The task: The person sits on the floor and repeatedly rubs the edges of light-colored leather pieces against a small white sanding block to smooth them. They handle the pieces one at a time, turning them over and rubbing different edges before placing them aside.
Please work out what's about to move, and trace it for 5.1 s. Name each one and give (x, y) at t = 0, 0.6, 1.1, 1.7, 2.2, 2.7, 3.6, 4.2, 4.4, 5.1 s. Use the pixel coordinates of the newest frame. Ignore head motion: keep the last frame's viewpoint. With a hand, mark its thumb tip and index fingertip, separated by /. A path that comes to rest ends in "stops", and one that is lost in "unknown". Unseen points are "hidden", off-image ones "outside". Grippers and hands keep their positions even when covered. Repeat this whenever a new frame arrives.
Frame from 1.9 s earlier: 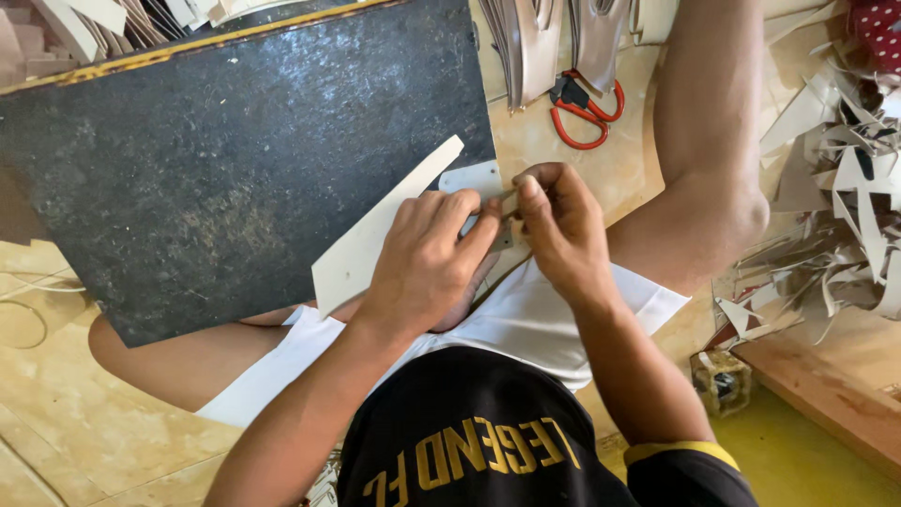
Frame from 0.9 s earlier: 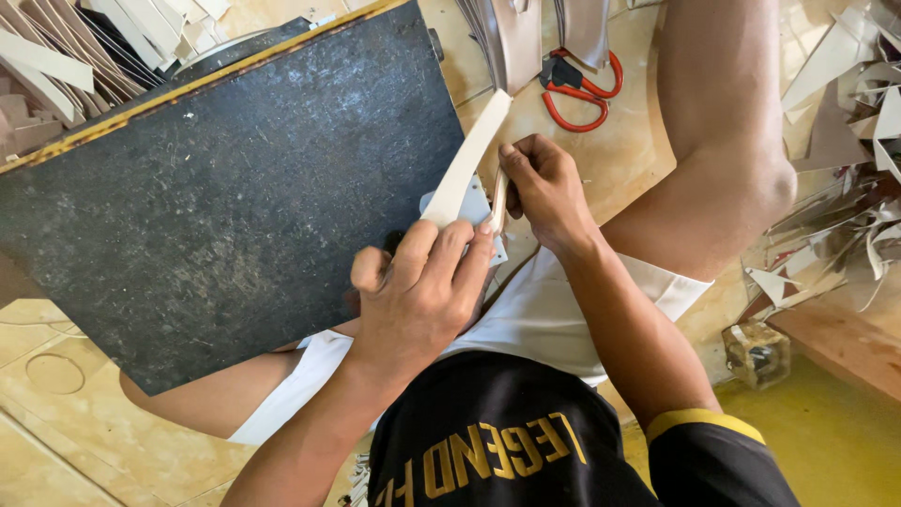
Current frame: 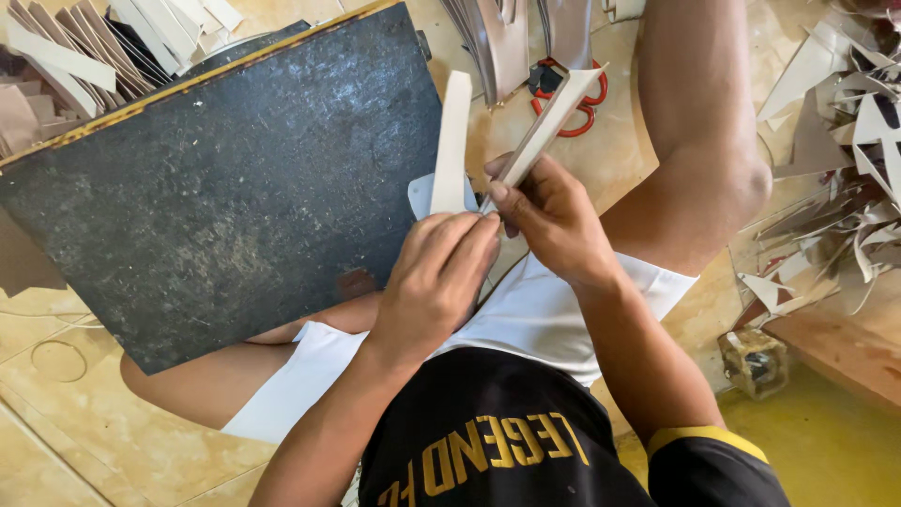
forked cream and tan leather piece: (453, 190) (464, 253) (481, 242) (457, 188) (485, 187) (486, 170) (558, 127) (426, 235) (369, 241) (334, 244)
left hand: (489, 245)/(489, 214) (465, 251)/(440, 207) (448, 243)/(443, 202) (443, 251)/(441, 221) (457, 252)/(455, 228) (477, 242)/(469, 211) (475, 238)/(468, 224) (399, 233)/(306, 166) (313, 236)/(285, 209) (450, 233)/(451, 204)
right hand: (495, 185)/(492, 163) (485, 244)/(460, 218) (499, 212)/(500, 182) (476, 236)/(456, 214) (526, 214)/(541, 195) (492, 190)/(483, 190) (560, 134)/(546, 133) (482, 232)/(482, 188) (467, 214)/(462, 181) (480, 212)/(488, 185)

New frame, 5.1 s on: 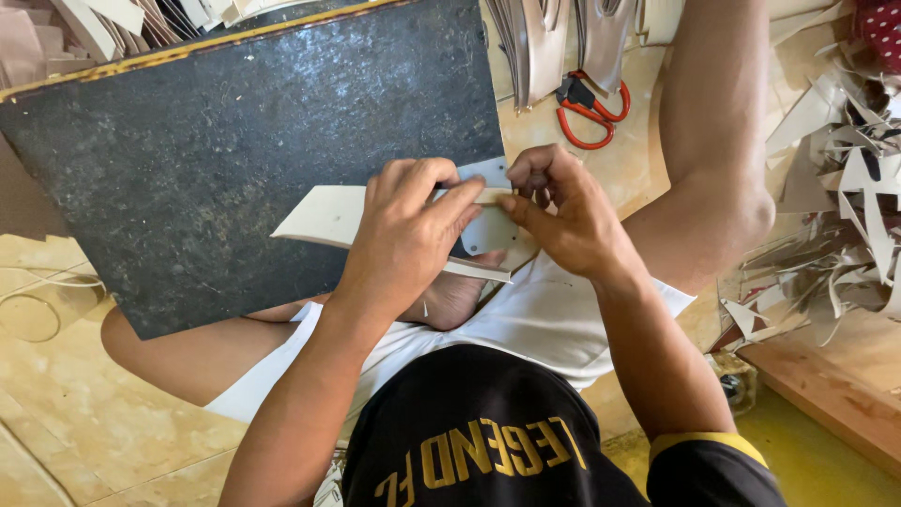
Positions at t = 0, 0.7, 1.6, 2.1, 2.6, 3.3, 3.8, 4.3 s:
forked cream and tan leather piece: (352, 218) (345, 239) (501, 205) (507, 234) (516, 215) (608, 171) (600, 258) (585, 26)
left hand: (474, 219)/(479, 189) (465, 223)/(485, 205) (489, 213)/(492, 202) (501, 214)/(499, 203) (507, 218)/(501, 211) (487, 191)/(487, 162) (580, 266)/(569, 201) (471, 182)/(453, 113)
right hand: (501, 203)/(513, 177) (527, 211)/(504, 194) (512, 154)/(509, 178) (506, 145)/(506, 167) (512, 130)/(519, 152) (784, 96)/(753, 114) (721, 201)/(688, 135) (579, 67)/(590, 40)

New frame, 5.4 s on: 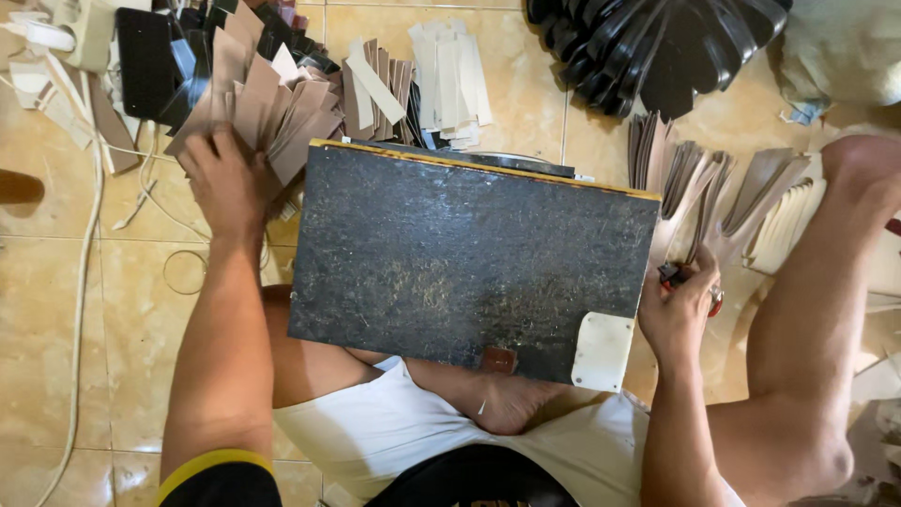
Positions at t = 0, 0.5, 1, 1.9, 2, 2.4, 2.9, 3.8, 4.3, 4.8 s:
forked cream and tan leather piece: hidden (193, 91) (441, 261) (588, 354) (588, 357) (597, 365) (587, 371) (615, 358) (602, 356) (817, 375)
left hand: (262, 161)/(226, 125) (210, 134)/(175, 103) (379, 236)/(356, 179) (591, 352)/(604, 324) (589, 351)/(601, 327) (583, 360)/(597, 346) (612, 357)/(609, 345) (620, 355)/(622, 338) (630, 361)/(624, 351) (645, 411)/(656, 376)
right hand: (655, 273)/(703, 247) (685, 330)/(714, 316) (681, 374)/(695, 343) (627, 350)/(625, 330) (625, 350)/(620, 332) (643, 376)/(631, 341) (632, 316)/(625, 329) (618, 297)/(615, 313) (619, 300)/(619, 312) outside/(897, 389)

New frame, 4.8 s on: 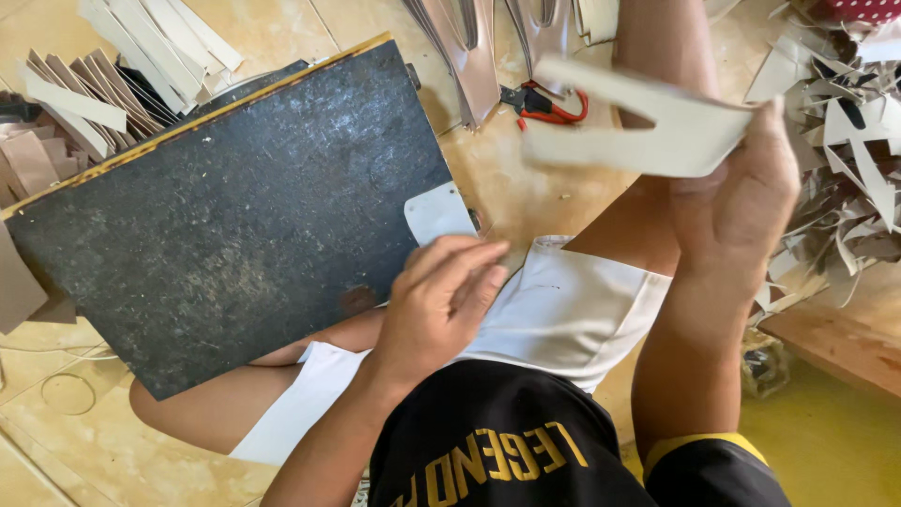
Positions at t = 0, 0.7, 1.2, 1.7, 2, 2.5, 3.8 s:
forked cream and tan leather piece: (655, 130) (354, 233) (336, 246) (347, 245) (371, 226) (412, 188) (436, 219)
left hand: (507, 277)/(501, 237) (341, 274)/(318, 223) (435, 265)/(434, 240) (440, 273)/(445, 242) (451, 257)/(452, 230) (452, 241)/(444, 234) (449, 262)/(435, 227)
right hand: (759, 107)/(723, 97) (470, 234)/(457, 210) (471, 240)/(457, 226) (492, 219)/(474, 204) (478, 192)/(479, 206) (476, 176)/(477, 193) (469, 202)/(489, 168)

